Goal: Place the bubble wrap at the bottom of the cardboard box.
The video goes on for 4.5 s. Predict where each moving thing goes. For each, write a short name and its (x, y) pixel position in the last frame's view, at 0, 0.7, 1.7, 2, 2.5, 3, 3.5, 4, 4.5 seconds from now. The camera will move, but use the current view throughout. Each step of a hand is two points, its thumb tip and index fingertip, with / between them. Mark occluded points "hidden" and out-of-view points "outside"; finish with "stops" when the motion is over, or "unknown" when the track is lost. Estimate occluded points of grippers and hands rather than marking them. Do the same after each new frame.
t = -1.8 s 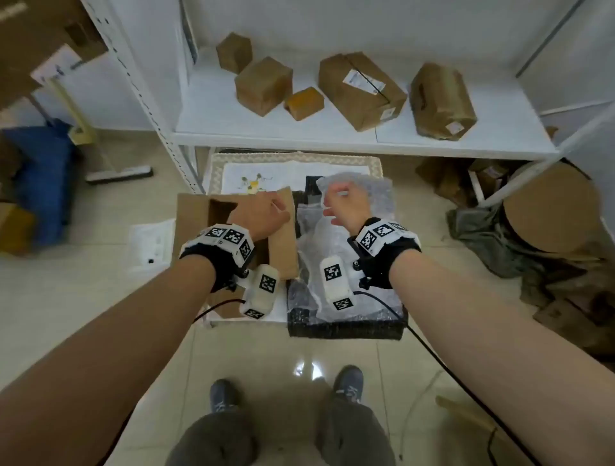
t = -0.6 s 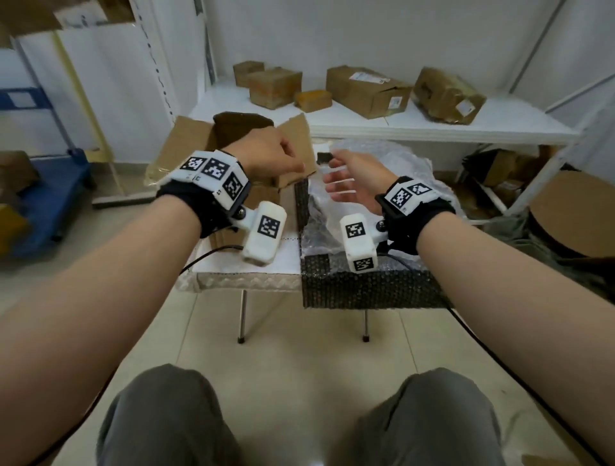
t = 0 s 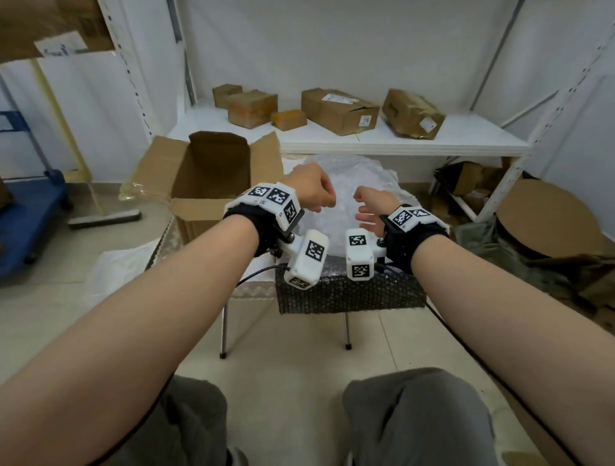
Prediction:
clear bubble wrap sheet: (348, 197) (348, 197) (348, 219) (351, 220) (357, 221) (342, 211) (335, 207) (337, 225) (343, 233)
left hand: (335, 203)/(332, 201) (322, 236)/(290, 200) (299, 235)/(306, 233) (302, 241)/(310, 234) (313, 216)/(311, 220) (312, 205)/(320, 213) (329, 206)/(332, 203) (328, 220)/(336, 209) (339, 201)/(316, 161)
right hand: (351, 196)/(354, 202) (365, 221)/(370, 226) (411, 230)/(430, 239) (406, 241)/(420, 246) (446, 224)/(439, 225) (377, 196)/(376, 185) (341, 228)/(335, 219) (363, 213)/(361, 213) (364, 224)/(365, 218)

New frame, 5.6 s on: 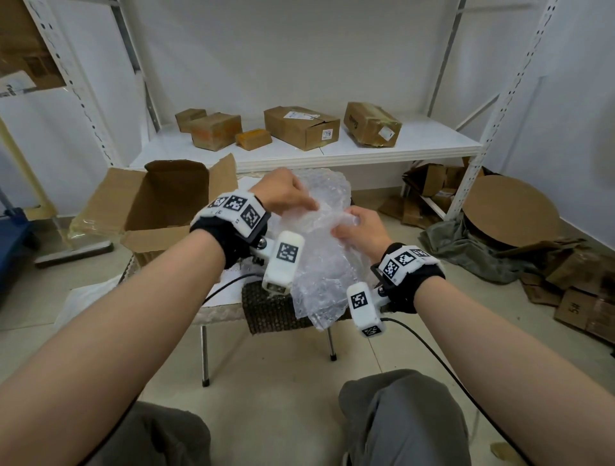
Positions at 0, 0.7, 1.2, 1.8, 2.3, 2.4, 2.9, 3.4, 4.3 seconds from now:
clear bubble wrap sheet: (322, 252) (317, 213) (310, 181) (200, 117) (178, 140) (175, 143) (189, 166) (180, 175) (166, 201)
left hand: (325, 202)/(308, 206) (299, 158)/(275, 151) (290, 181)/(286, 185) (176, 132)/(174, 138) (125, 121)/(154, 135) (150, 150)/(157, 145) (180, 216)/(181, 217) (149, 185)/(159, 184) (145, 175)/(159, 171)
right hand: (333, 233)/(338, 228) (338, 224)/(335, 210) (327, 185)/(327, 176) (246, 145)/(244, 143) (227, 160)/(234, 125) (231, 165)/(212, 142) (238, 180)/(212, 167) (227, 186)/(197, 170) (186, 210)/(187, 207)

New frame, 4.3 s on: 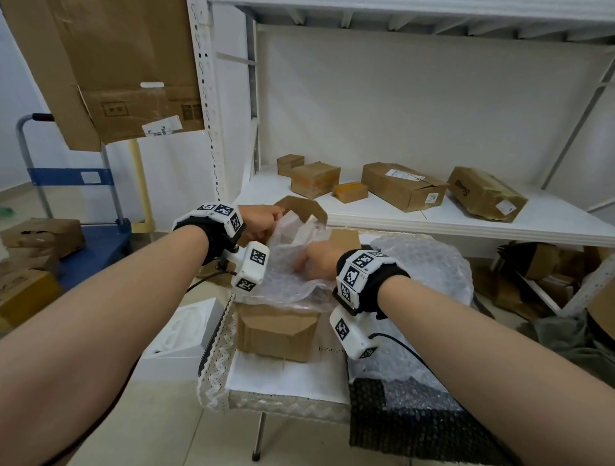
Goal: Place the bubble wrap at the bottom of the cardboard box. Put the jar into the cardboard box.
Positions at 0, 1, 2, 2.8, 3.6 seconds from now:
open cardboard box: (281, 309) (281, 309) (283, 304) (288, 308) (318, 323)
clear bubble wrap sheet: (288, 264) (287, 277) (314, 282) (307, 293) (327, 322)
amber glass jar: hidden (291, 216) (324, 229) (310, 240) (347, 270)
left hand: (270, 230)/(284, 229) (284, 183)/(287, 184) (288, 296)/(294, 294) (286, 349)/(299, 319) (328, 381)/(322, 367)
right hand: (303, 274)/(300, 269) (323, 194)/(311, 210) (315, 210)/(344, 216) (299, 222)/(323, 222) (331, 254)/(360, 250)

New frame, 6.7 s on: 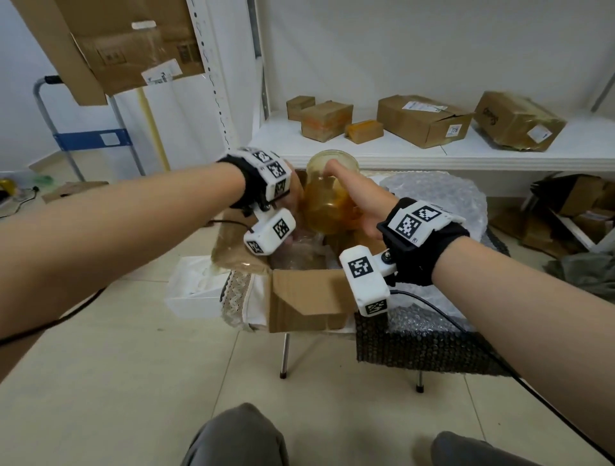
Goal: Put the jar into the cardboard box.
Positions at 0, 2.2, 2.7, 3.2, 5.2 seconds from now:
clear bubble wrap sheet: (300, 252) (308, 225) (307, 231) (288, 242) (320, 227)
amber glass jar: (331, 192) (295, 264) (297, 260) hidden (294, 256)
left hand: (294, 234)/(288, 219) (287, 237)/(281, 235) (288, 242)/(285, 238) (289, 235)/(296, 224) unknown
right hand: (317, 167)/(325, 183) (311, 263)/(313, 255) (299, 280)/(305, 268) (300, 247)/(312, 228) (294, 265)/(304, 234)

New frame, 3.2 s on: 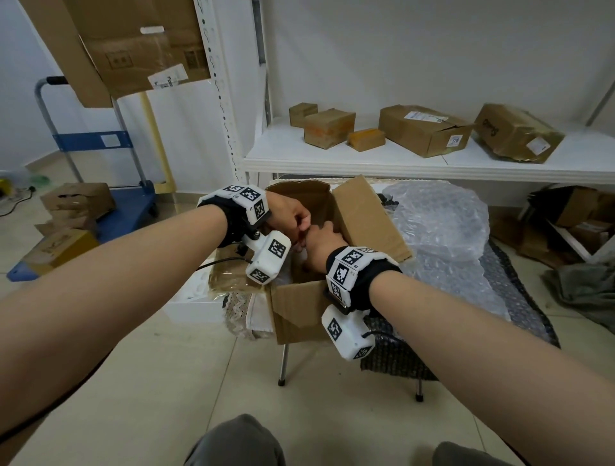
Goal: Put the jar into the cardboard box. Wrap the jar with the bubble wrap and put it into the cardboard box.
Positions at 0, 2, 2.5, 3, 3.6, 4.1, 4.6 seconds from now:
open cardboard box: (307, 264) (307, 264) (307, 264) (307, 264) (308, 271) (304, 267) (300, 280)
clear bubble wrap sheet: (298, 250) (335, 234) (324, 234) (311, 240) (314, 267) stops
right hand: (305, 254)/(317, 234) (299, 272)/(309, 240) (301, 272)/(308, 237) (293, 283)/(302, 260) (340, 248)/(357, 217) (331, 237)/(356, 224) (417, 215)/(422, 224)

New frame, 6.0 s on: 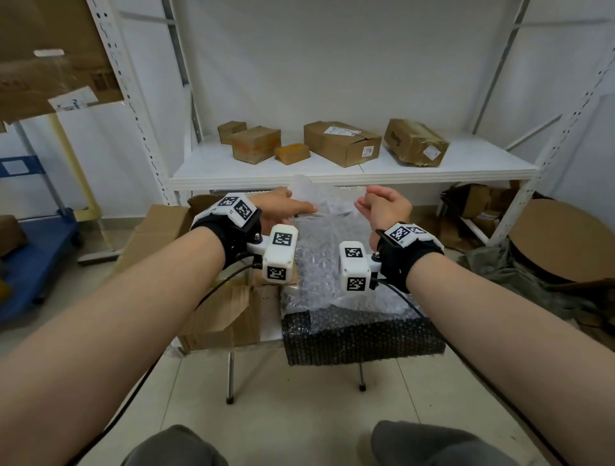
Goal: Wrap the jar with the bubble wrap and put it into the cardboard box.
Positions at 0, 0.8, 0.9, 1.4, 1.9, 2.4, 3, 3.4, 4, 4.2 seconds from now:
clear bubble wrap sheet: (329, 207) (340, 228) (341, 228) (340, 185) (343, 160) (314, 192) (303, 192) (308, 176) (304, 168) (300, 166)
left hand: (319, 209)/(294, 197) (322, 227)/(313, 226) (320, 227)/(312, 226) (313, 172)/(300, 197) (297, 180)/(297, 172) (263, 149)/(252, 141) (251, 135)/(253, 139) (262, 145)/(262, 152) (255, 146)/(256, 137) (250, 139)/(252, 119)
right hand: (366, 202)/(366, 191) (333, 241)/(340, 249) (335, 238)/(338, 245) (372, 210)/(389, 173) (365, 172)/(360, 184) (373, 176)/(371, 177) (367, 158)/(353, 159) (355, 151)/(351, 152) (351, 179)/(349, 167) (357, 179)/(354, 168)

